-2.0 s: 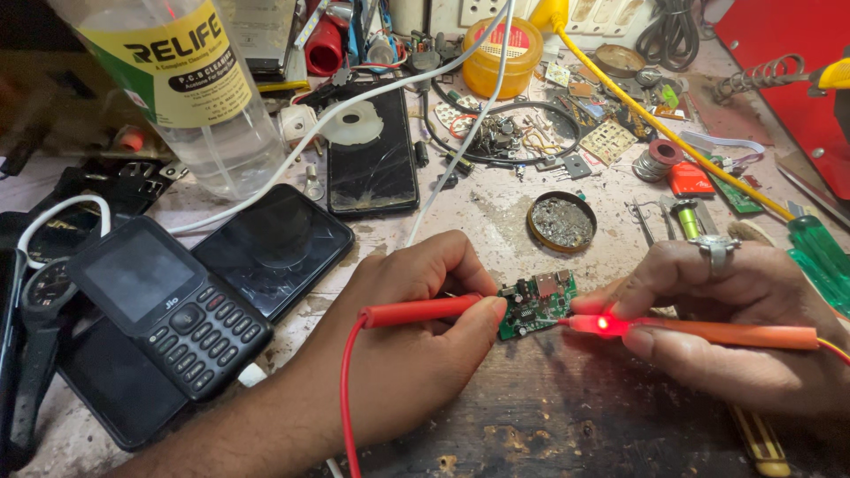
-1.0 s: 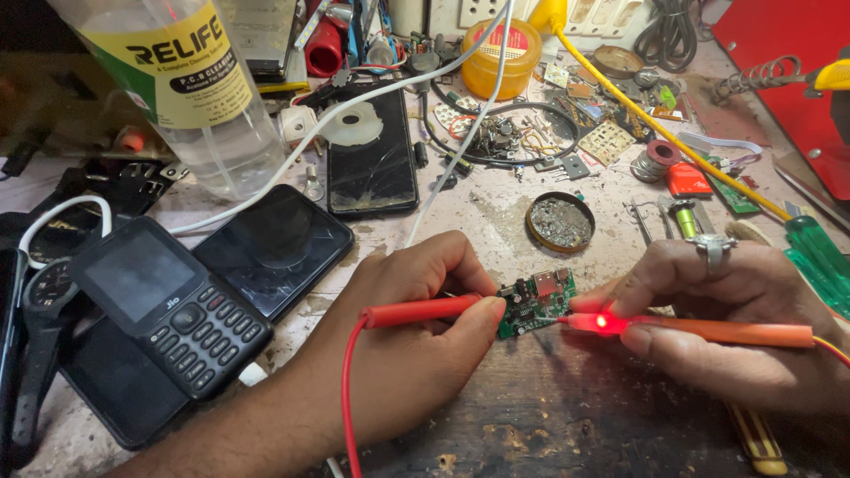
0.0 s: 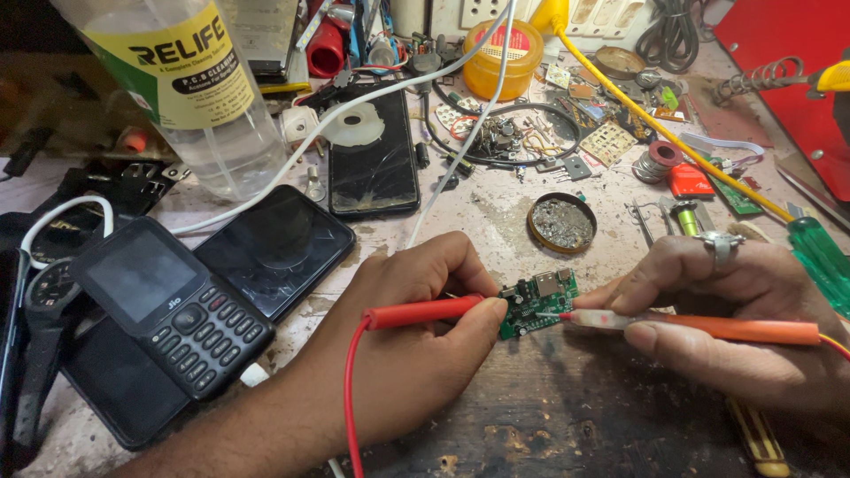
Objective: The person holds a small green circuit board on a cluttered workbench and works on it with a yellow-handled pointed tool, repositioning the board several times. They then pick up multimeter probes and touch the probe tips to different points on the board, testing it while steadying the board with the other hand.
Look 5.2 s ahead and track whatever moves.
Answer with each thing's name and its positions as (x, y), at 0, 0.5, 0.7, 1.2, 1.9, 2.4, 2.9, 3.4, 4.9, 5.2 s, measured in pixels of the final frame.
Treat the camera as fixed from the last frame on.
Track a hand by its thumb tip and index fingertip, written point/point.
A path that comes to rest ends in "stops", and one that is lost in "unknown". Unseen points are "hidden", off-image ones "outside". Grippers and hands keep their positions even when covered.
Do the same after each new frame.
small green circuit board: (538, 303) (538, 302) (538, 303) (538, 302) (537, 302) (532, 301) (528, 282) stops
red test probe: (425, 311) (425, 312) (425, 312) (425, 312) (425, 310) (421, 308) (418, 292) stops
orange test probe with LED tip: (693, 327) (681, 325) (681, 325) (682, 325) (680, 327) (663, 324) (652, 308) (644, 305) stops
left hand: (496, 315)/(479, 314) (499, 314)/(482, 313) (499, 316)/(482, 313) (501, 315)/(483, 314) (496, 316)/(482, 313) (494, 311)/(478, 302) (487, 296)/(469, 290) stops
right hand: (640, 336)/(631, 321) (634, 334)/(621, 317) (636, 335)/(621, 320) (637, 334)/(626, 318) (637, 341)/(622, 317) (626, 339)/(602, 323) (612, 326)/(596, 300) (612, 323)/(586, 302) stops

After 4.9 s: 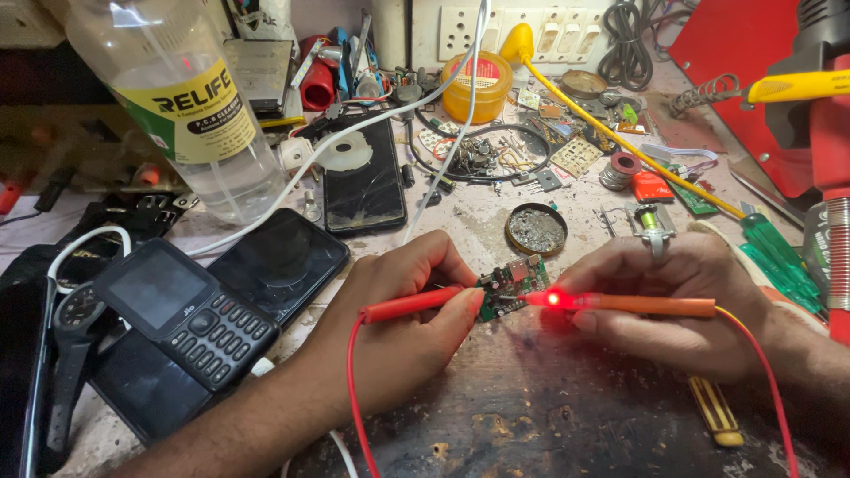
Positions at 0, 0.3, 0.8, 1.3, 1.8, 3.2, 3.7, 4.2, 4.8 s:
red test probe: (413, 304) (413, 304) (413, 303) (413, 304) (409, 304) (402, 306) (394, 309) stops
orange test probe with LED tip: (619, 304) (624, 302) (620, 302) (619, 303) (622, 301) (625, 302) (671, 260) (664, 290) (645, 280)
right hand: (593, 323)/(567, 302) (594, 321)/(570, 303) (595, 320)/(568, 303) (590, 321)/(563, 306) (593, 319)/(575, 303) (591, 318)/(578, 308) (628, 265)/(601, 244) (600, 299)/(593, 289) (594, 306)/(571, 289)

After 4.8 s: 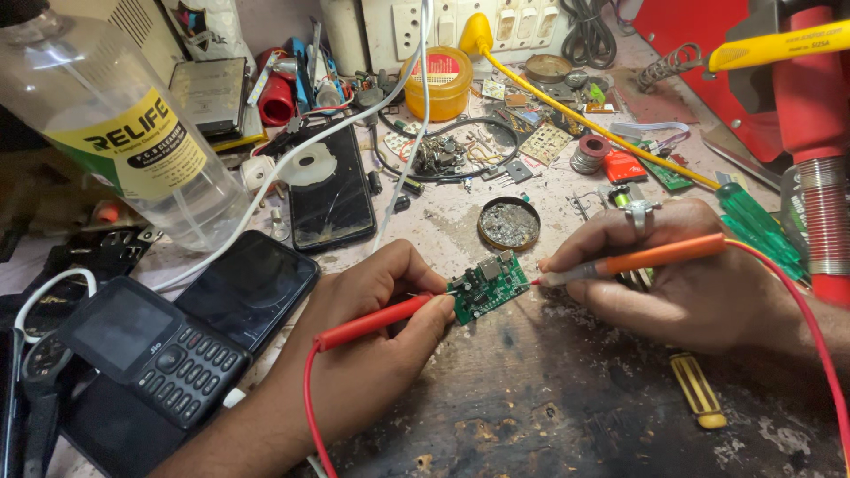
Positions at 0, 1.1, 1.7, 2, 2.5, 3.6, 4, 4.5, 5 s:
right hand: (581, 293)/(557, 278) (576, 293)/(556, 269) (578, 291)/(558, 272) (579, 290)/(562, 270) (583, 283)/(567, 268) (580, 287)/(567, 273) (576, 293)/(563, 273) (575, 282)/(560, 263) (574, 272)/(571, 253)

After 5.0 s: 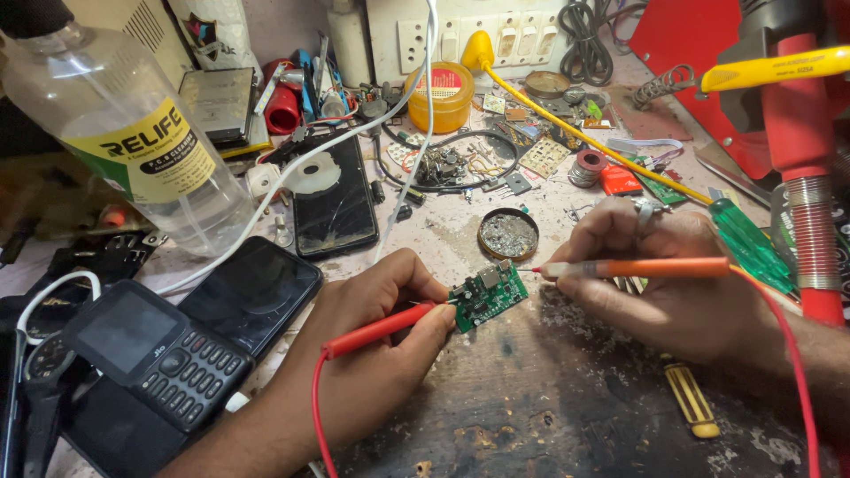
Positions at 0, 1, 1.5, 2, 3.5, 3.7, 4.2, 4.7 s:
orange test probe with LED tip: (630, 268) (623, 282) (624, 283) (623, 284) (615, 294) (615, 295) (616, 315) (598, 323)
right hand: (571, 282)/(569, 264) (578, 292)/(578, 291) (573, 294)/(579, 290) (568, 295)/(580, 290) (565, 301)/(560, 277) (563, 302)/(559, 275) (561, 319)/(562, 294) (558, 331)/(554, 300)

